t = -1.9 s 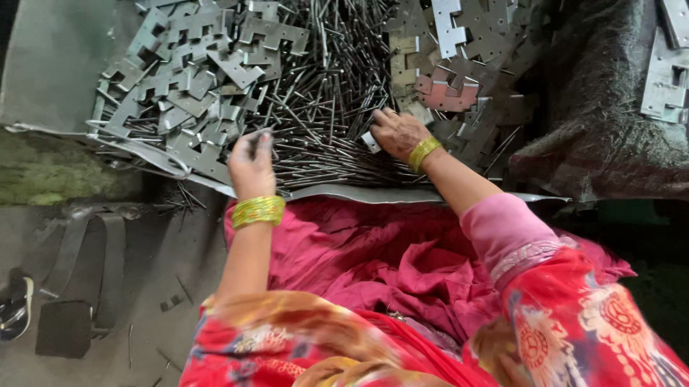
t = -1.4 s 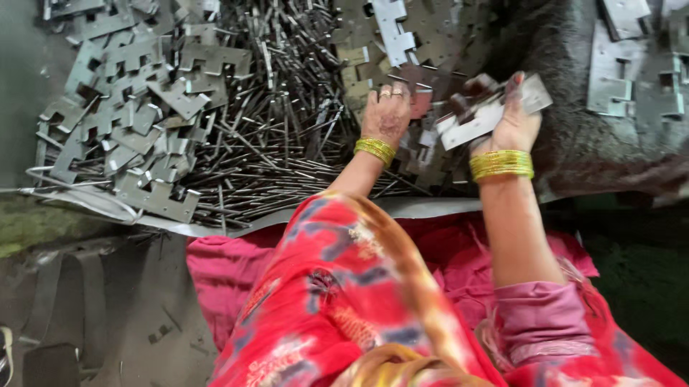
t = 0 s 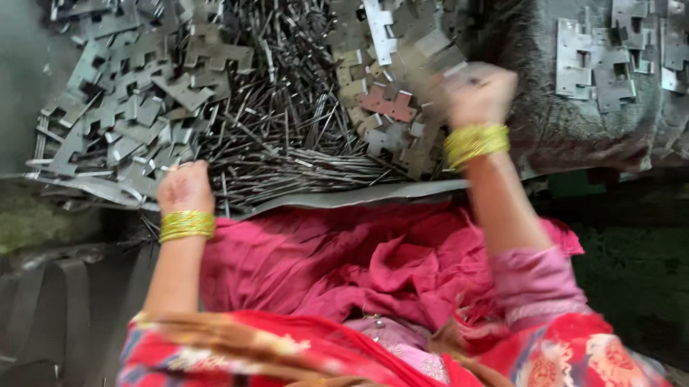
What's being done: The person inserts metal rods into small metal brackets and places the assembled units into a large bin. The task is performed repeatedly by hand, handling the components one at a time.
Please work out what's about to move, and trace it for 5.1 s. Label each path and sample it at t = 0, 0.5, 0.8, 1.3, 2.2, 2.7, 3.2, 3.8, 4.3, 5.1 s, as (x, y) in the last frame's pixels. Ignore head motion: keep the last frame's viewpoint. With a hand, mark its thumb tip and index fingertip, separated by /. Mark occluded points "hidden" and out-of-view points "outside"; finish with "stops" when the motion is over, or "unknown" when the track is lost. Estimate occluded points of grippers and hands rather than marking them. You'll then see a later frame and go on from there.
notched steel hinge leaf: (439, 56) (500, 30) hidden hidden hidden hidden hidden hidden hidden hidden
notched steel hinge leaf: (151, 181) (246, 139) (348, 139) (366, 118) (455, 136) (412, 129) (322, 140) (388, 127) hidden hidden
notched steel hinge leaf: hidden hidden hidden hidden hidden (372, 142) (314, 169) (383, 140) hidden hidden
notched steel hinge leaf: hidden hidden hidden hidden hidden hidden hidden hidden (312, 134) (342, 119)
left hand: (197, 177)/(204, 175) (244, 135)/(237, 129) (312, 123)/(301, 114) (277, 148)/(275, 147) (382, 137)/(389, 127) (378, 125)/(376, 116) (316, 169)/(307, 161) (177, 165)/(179, 166) (274, 138)/(274, 126) (283, 156)/(279, 149)
right hand: (454, 73)/(469, 76) (451, 64)/(458, 59) (351, 124)/(341, 118) (359, 121)/(354, 122) (459, 118)/(456, 110) (404, 116)/(398, 111) (327, 134)/(317, 132) (392, 135)/(395, 129) outside (361, 122)/(364, 123)

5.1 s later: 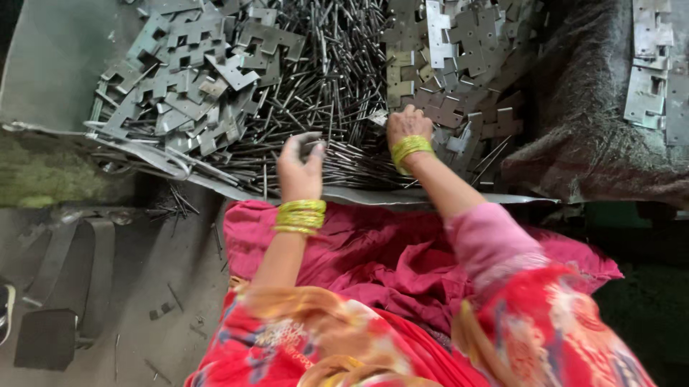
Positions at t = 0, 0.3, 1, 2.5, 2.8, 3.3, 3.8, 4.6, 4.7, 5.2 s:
notched steel hinge leaf: (381, 118) (534, 31) (405, 152) hidden hidden hidden hidden hidden hidden hidden
notched steel hinge leaf: hidden hidden hidden (341, 88) (424, 140) (399, 125) (486, 141) (400, 135) (389, 145) (428, 138)
notched steel hinge leaf: hidden hidden hidden hidden hidden hidden (387, 102) (373, 153) (372, 158) (421, 145)
left hand: (322, 146)/(319, 138) (423, 115)/(420, 121) (374, 102)/(372, 97) (306, 78)/(300, 69) (396, 166)/(389, 158) (327, 133)/(326, 127) (373, 105)/(375, 102) (386, 154)/(366, 138) (373, 168)/(366, 158) (231, 135)/(232, 144)
right hand: (400, 123)/(402, 125) (524, 45)/(532, 37) (408, 140)/(398, 138) (611, 37)/(674, 16) (420, 126)/(406, 112) (398, 123)/(404, 130) (484, 117)/(483, 106) (399, 134)/(388, 129) (385, 135)/(384, 119) (445, 143)/(442, 139)

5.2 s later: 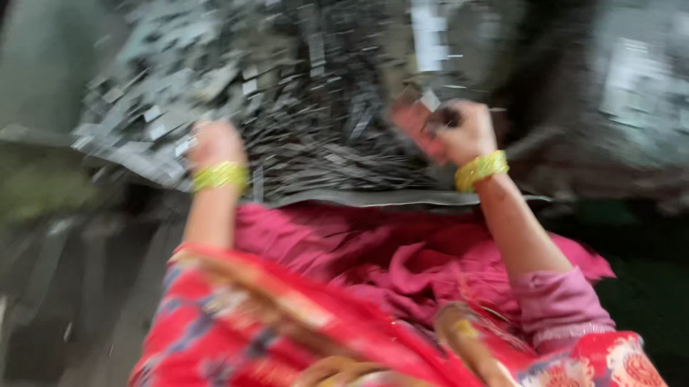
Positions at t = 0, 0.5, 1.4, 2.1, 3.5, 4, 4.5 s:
notched steel hinge leaf: hidden hidden (388, 87) (590, 101) (357, 161) (616, 52) hidden
notched steel hinge leaf: hidden hidden hidden hidden hidden (260, 42) (293, 67)
notched steel hinge leaf: hidden hidden hidden hidden hidden (265, 74) (377, 104)
left hand: (226, 124)/(228, 133) (237, 145)/(230, 133) (296, 150)/(289, 140) (422, 114)/(428, 106) (341, 162)/(344, 153) (253, 67)/(244, 75) (363, 147)/(364, 144)
right hand: (436, 128)/(434, 125) (651, 7)/(668, 4) (384, 105)/(398, 96) (646, 68)/(615, 61) (377, 168)/(383, 153) (616, 67)/(655, 57) (403, 108)/(391, 117)

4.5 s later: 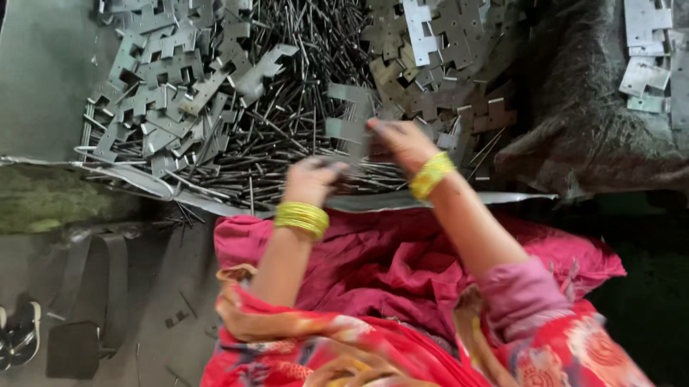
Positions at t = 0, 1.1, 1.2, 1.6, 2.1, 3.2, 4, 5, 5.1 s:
notched steel hinge leaf: (351, 120) (430, 124) (393, 133) (395, 127) (395, 143) (381, 117) (442, 158) (582, 0) outside
notched steel hinge leaf: hidden hidden hidden hidden hidden (307, 168) (424, 173) (568, 16) hidden
left hand: (341, 166)/(343, 162) (388, 76)/(392, 69) (361, 76)/(368, 65) (265, 179)/(264, 172) (275, 169)/(267, 163) (286, 154)/(281, 146) (420, 134)/(419, 123) (269, 106)/(247, 87) (268, 106)/(254, 97)
right hand: (379, 123)/(368, 132) (430, 139)/(431, 134) (408, 139)/(407, 138) (390, 143)/(398, 139) (383, 151)/(387, 151) (380, 133)/(387, 125) (479, 132)/(425, 129) (589, 14)/(631, 8) outside

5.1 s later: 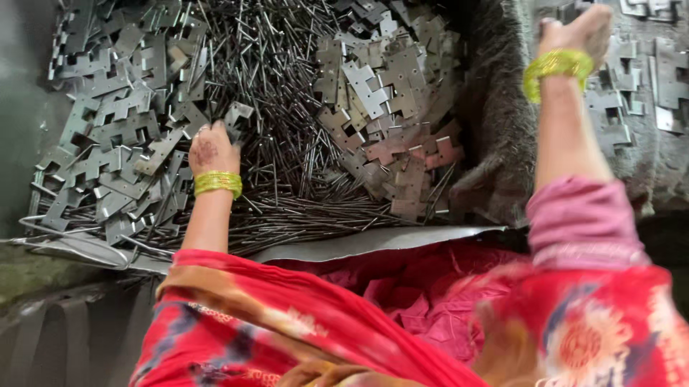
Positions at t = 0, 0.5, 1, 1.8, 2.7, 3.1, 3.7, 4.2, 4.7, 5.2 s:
notched steel hinge leaf: (235, 120) (347, 183) (307, 147) (425, 185) (299, 233) (458, 134) hidden hidden hidden hidden
notched steel hinge leaf: hidden hidden hidden hidden hidden hidden hidden (277, 274) (364, 183) (323, 207)
left hand: (237, 144)/(224, 138) (312, 171)/(324, 159) (239, 234)/(239, 224) (353, 121)/(357, 120) (278, 242)/(282, 222) (205, 211)/(204, 203) (207, 197)/(209, 193) (251, 232)/(257, 218) (241, 155)/(233, 146) (314, 211)/(311, 198)
right hand: (552, 26)/(587, 21) (383, 143)/(331, 164) (298, 164)/(311, 152) (419, 161)/(416, 160) (320, 239)/(316, 221) (465, 158)/(474, 145) unknown

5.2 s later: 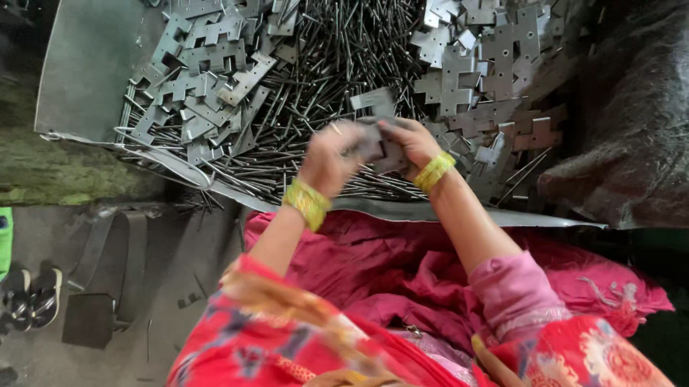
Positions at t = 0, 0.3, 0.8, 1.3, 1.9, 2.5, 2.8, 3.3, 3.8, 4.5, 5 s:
notched steel hinge leaf: (377, 148) (471, 134) (494, 151) (415, 152) (343, 181) (682, 6) hidden hidden hidden hidden hidden
notched steel hinge leaf: (374, 104) (429, 149) (429, 149) (429, 149) (429, 149) (429, 149) (429, 149) (429, 149) (429, 149) (429, 149) hidden
notched steel hinge leaf: hidden hidden (453, 68) (396, 164) (339, 190) (662, 19) hidden hidden hidden hidden hidden
notched steel hinge leaf: hidden hidden hidden hidden hidden (228, 71) (294, 93) (365, 152) (383, 93) (503, 152) (410, 148)
notched steel hinge leaf: hidden hidden hidden hidden hidden hidden hidden hidden hidden (460, 110) (393, 159)
left hand: (370, 147)/(369, 133) (382, 81)/(380, 81) (456, 105)/(454, 104) (408, 121)/(403, 111) (323, 188)/(328, 177) (222, 88)/(221, 93) (253, 88)/(248, 70) (345, 148)/(329, 132) (331, 140)/(329, 132) (446, 113)/(442, 104) (401, 126)/(399, 103)
right hand: (388, 112)/(371, 118) (460, 123)/(458, 113) (487, 135)/(485, 132) (429, 129)/(402, 129) (360, 187)/(359, 169) (678, 14)/outside unknown

